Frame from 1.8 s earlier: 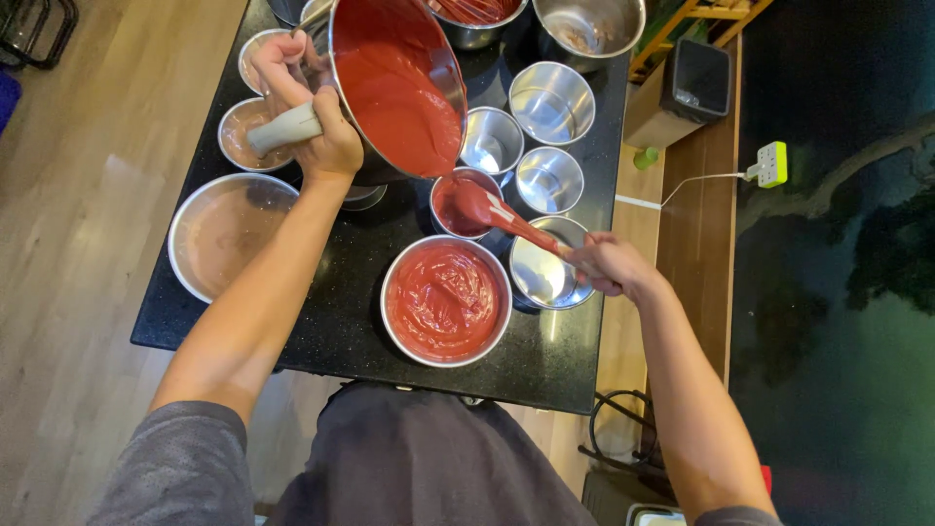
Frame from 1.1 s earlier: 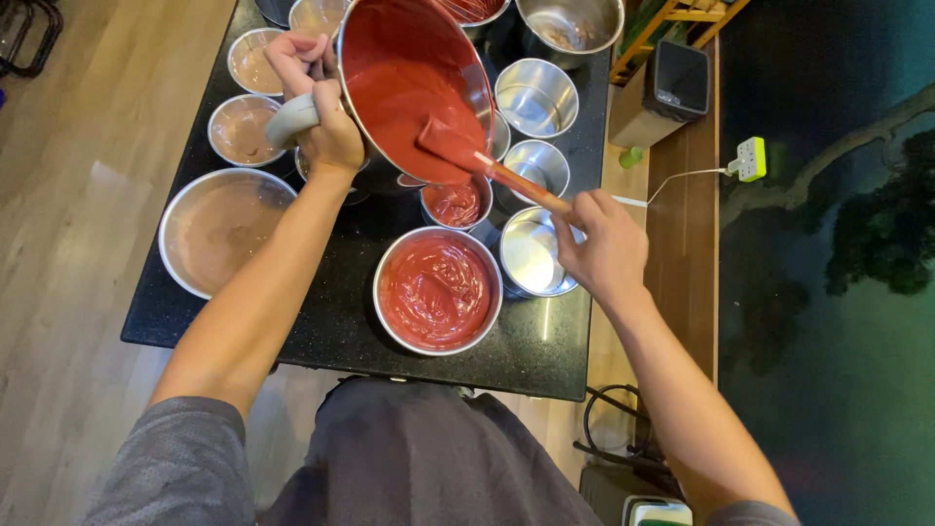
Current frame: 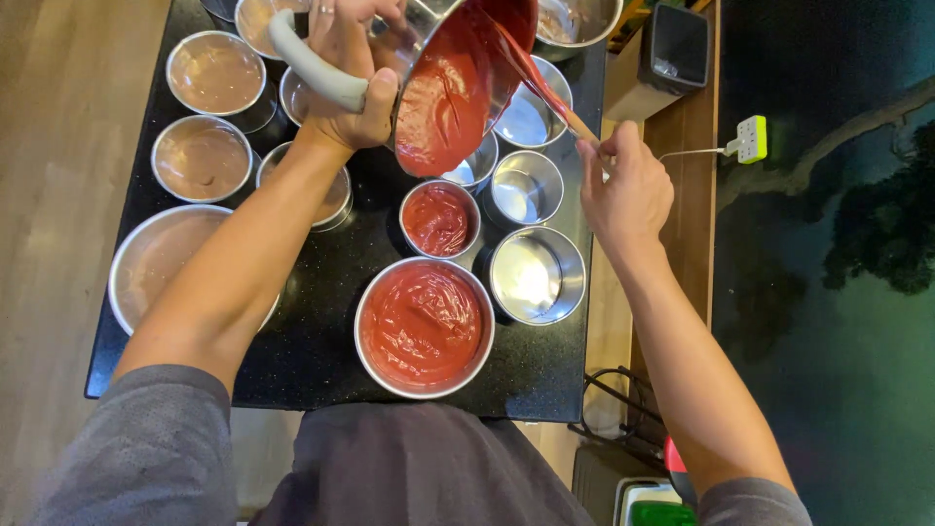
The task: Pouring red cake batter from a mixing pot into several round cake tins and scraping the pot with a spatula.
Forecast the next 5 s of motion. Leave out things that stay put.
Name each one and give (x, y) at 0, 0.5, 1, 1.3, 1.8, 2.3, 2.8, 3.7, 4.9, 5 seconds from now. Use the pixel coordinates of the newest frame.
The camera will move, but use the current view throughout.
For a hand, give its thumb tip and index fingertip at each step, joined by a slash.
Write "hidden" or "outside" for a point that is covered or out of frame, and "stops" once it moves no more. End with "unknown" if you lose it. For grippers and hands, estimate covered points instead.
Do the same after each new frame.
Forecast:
steel mixing pot with grey handle: (435, 66) (434, 67) (436, 68) (430, 69) (414, 68) (422, 66) (400, 47) (393, 40) (413, 31) (401, 41)
spatula with wooden handle: (544, 91) (525, 149) (527, 108) (519, 148) (513, 164) (515, 150) (512, 179) (504, 172) (525, 139) (537, 133)
left hand: (399, 71)/(386, 16) (401, 71)/(392, 13) (400, 68)/outside (396, 66)/(387, 3) (383, 57)/(361, 4) (384, 59)/outside (367, 32)/outside (338, 23)/outside (342, 22)/outside (328, 23)/outside
right hand: (580, 145)/(610, 153) (560, 183)/(584, 189) (558, 152)/(582, 164) (555, 192)/(580, 201) (563, 207)/(587, 216) (554, 196)/(576, 205) (557, 225)/(579, 237) (519, 180)/(545, 180) (577, 174)/(604, 191) (599, 168)/(626, 184)

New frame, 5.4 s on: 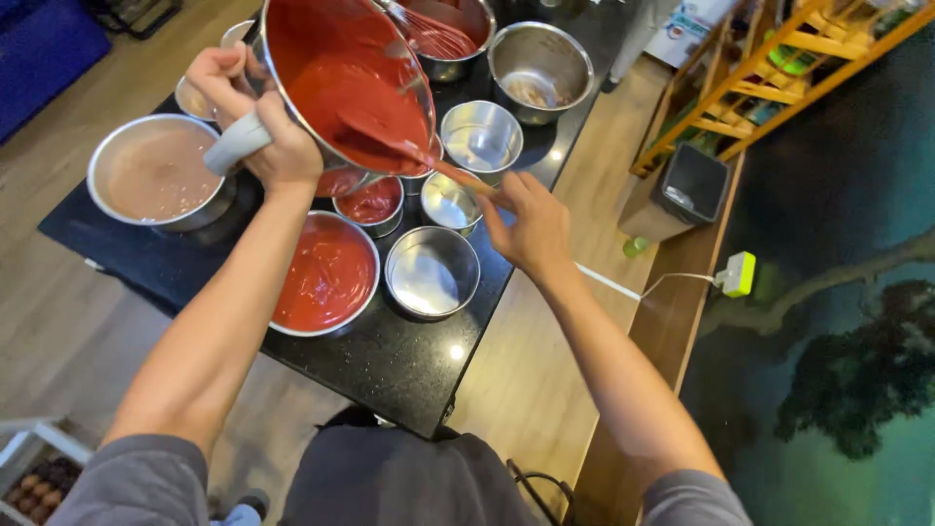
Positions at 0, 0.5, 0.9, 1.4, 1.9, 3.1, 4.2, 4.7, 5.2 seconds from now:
steel mixing pot with grey handle: (343, 88) (342, 181) (434, 207) (489, 198) (505, 204) (493, 208) (380, 253) (331, 267) (437, 190)
spatula with wooden handle: (427, 161) (514, 181) (508, 150) (526, 188) (532, 141) (505, 155) (532, 229) (532, 190) (499, 123)
left hand: (271, 88)/(242, 60) (278, 224)/(229, 178) (435, 252)/(395, 216) (510, 250)/(471, 216) (524, 248)/(475, 195) (510, 248)/(461, 215) (353, 331)/(304, 324) (304, 355)/(263, 357) (416, 254)/(360, 229)
right hand: (485, 194)/(509, 201) (581, 203)/(616, 194) (542, 167)/(569, 154) (577, 189)/(595, 179) (573, 148)/(596, 139) (545, 158)/(560, 147) (573, 214)/(583, 196) (590, 169)/(614, 157) (552, 119)/(579, 99)

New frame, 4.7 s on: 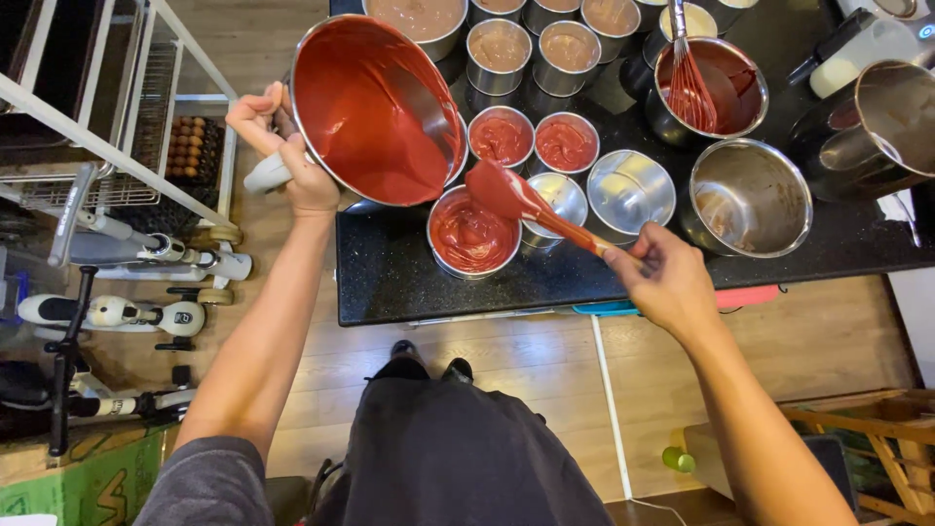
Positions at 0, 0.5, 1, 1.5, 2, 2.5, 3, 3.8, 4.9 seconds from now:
steel mixing pot with grey handle: (374, 111) (468, 117) (605, 78) (616, 78) (601, 75) (612, 70) (577, 79) (534, 91) (580, 70)
spatula with wooden handle: (552, 219) (565, 128) (630, 134) (637, 185) (647, 184) (635, 176) (627, 196) (636, 209) (622, 198)
left hand: (296, 131)/(276, 102) (403, 131)/(392, 80) (575, 128)/(568, 91) (595, 118)/(584, 87) (588, 113)/(585, 66) (593, 110)/(587, 71) (566, 104)/(550, 66) (508, 107)/(491, 75) (565, 101)/(553, 62)
right hand: (609, 253)/(640, 268) (608, 170)/(644, 175) (652, 153)/(675, 161) (668, 206)/(695, 212) (702, 204)/(725, 210) (661, 192)/(685, 199) (674, 222)/(699, 227) (680, 232)/(698, 232) (672, 220)/(693, 222)

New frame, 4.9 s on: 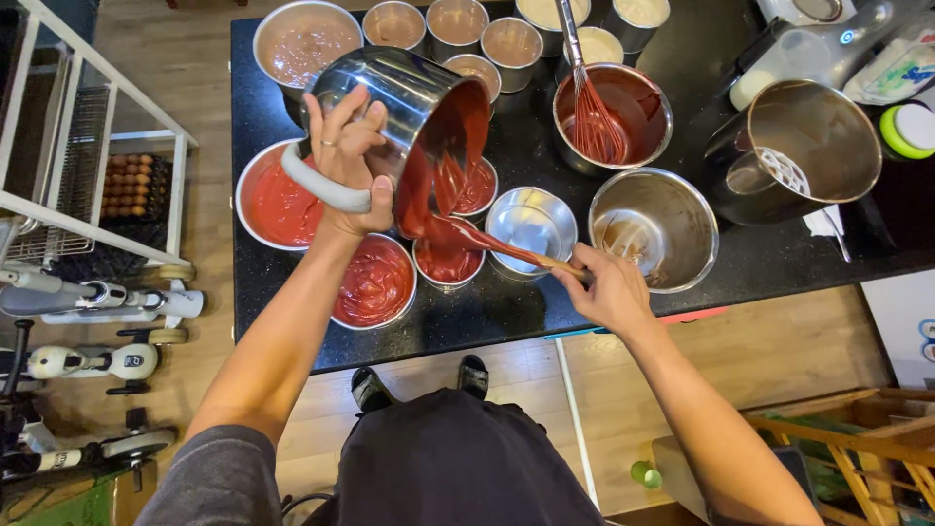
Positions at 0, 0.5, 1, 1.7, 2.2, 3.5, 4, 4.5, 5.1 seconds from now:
steel mixing pot with grey handle: (405, 134) (383, 143) (439, 154) (531, 137) (615, 121) (652, 133) (639, 117) stops
spatula with wooden handle: (504, 248) (508, 256) (488, 126) (554, 125) (603, 125) (659, 226) (696, 220) (682, 220) (639, 236)
left hand: (387, 170)/(379, 127) (349, 160)/(334, 126) (361, 168)/(342, 114) (436, 148)/(423, 90) (546, 130)/(544, 78) (607, 214)/(627, 196) (599, 201)/(618, 179) (596, 195)/(617, 173) (593, 194)/(609, 175)
right hand: (556, 272)/(579, 272) (558, 281)/(577, 281) (520, 148)/(539, 141) (542, 106)/(544, 92) (633, 137)/(636, 119) (661, 224)/(683, 236) (706, 237)/(724, 254) (699, 234)/(723, 251) (662, 251)/(696, 260)

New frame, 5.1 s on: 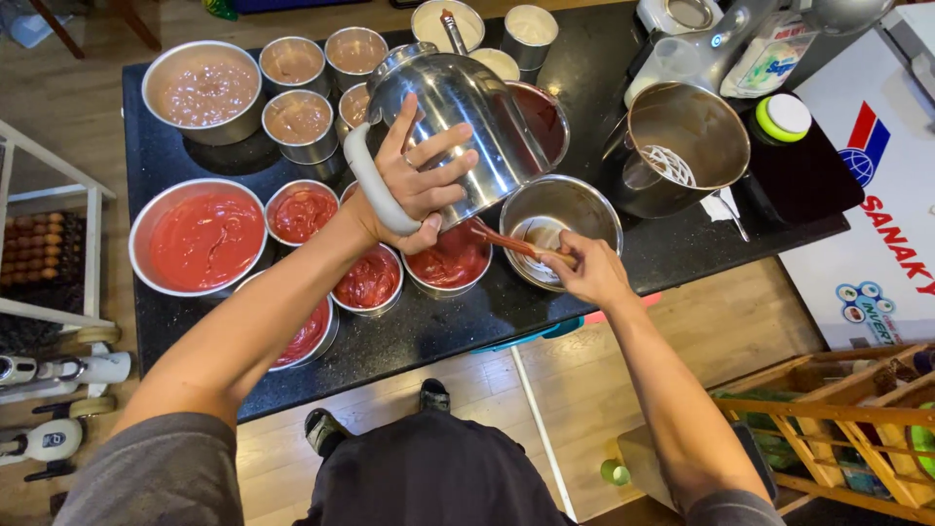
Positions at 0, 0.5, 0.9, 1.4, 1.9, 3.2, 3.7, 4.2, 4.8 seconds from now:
steel mixing pot with grey handle: (456, 134) (437, 127) (457, 135) (450, 114) (439, 125) (387, 144) (398, 171) (367, 145) (354, 154)
spatula with wooden handle: (519, 245) (516, 243) (493, 197) (495, 239) (506, 250) (501, 240) (518, 155) (493, 210) (495, 233)
left hand: (434, 214)/(446, 194) (425, 179)/(428, 155) (417, 179)/(414, 151) (426, 182)/(429, 158) (409, 135)/(412, 79) (319, 138)/(306, 100) (391, 172)/(379, 124) (366, 152)/(346, 105) (328, 164)/(308, 122)
right hand: (542, 258)/(574, 262) (559, 269)/(575, 264) (502, 189)/(523, 201) (534, 256)/(566, 260) (542, 269)/(558, 266) (561, 267)/(571, 264) (560, 179)/(572, 176) (549, 262)/(564, 275) (537, 272)/(563, 277)

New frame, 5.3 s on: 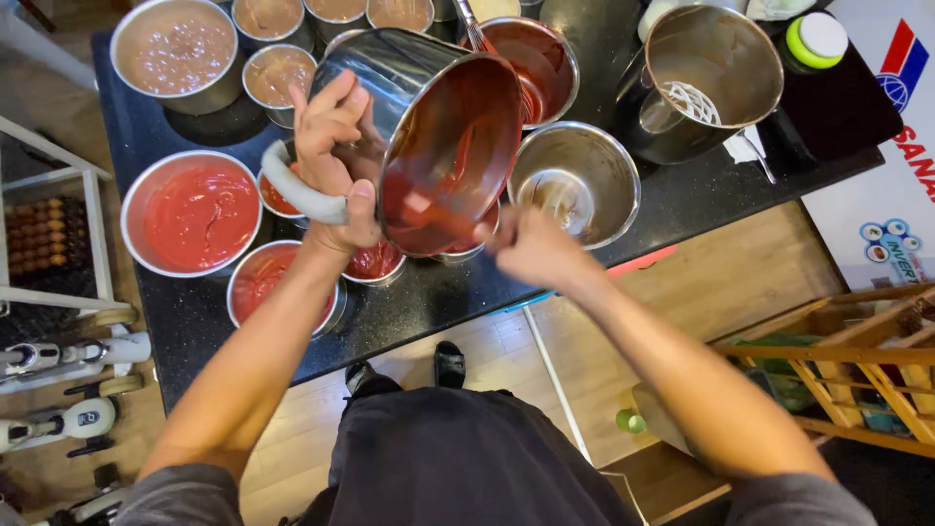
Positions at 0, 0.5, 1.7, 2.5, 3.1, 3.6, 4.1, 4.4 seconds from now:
steel mixing pot with grey handle: (427, 143) (360, 90) (297, 129) (252, 134) (233, 145) (192, 146) (276, 141) (178, 125)
spatula with wooden handle: (465, 225) (487, 171) (483, 225) (482, 207) (473, 229) (462, 226) (391, 199) (311, 239)
left hand: (369, 176)/(354, 130) (295, 123)/(270, 77) (221, 168)/(186, 120) (172, 168)/(123, 117) (160, 188)/(109, 137) (113, 178)/(67, 123) (204, 150)/(177, 98) (96, 151)/(47, 92)
right hand: (480, 232)/(510, 249) (553, 225)/(583, 235) (505, 226)/(520, 218) (519, 223)/(525, 214) (507, 240)/(521, 235) (499, 256)/(530, 264) (431, 253)/(457, 263) (390, 269)/(379, 256)

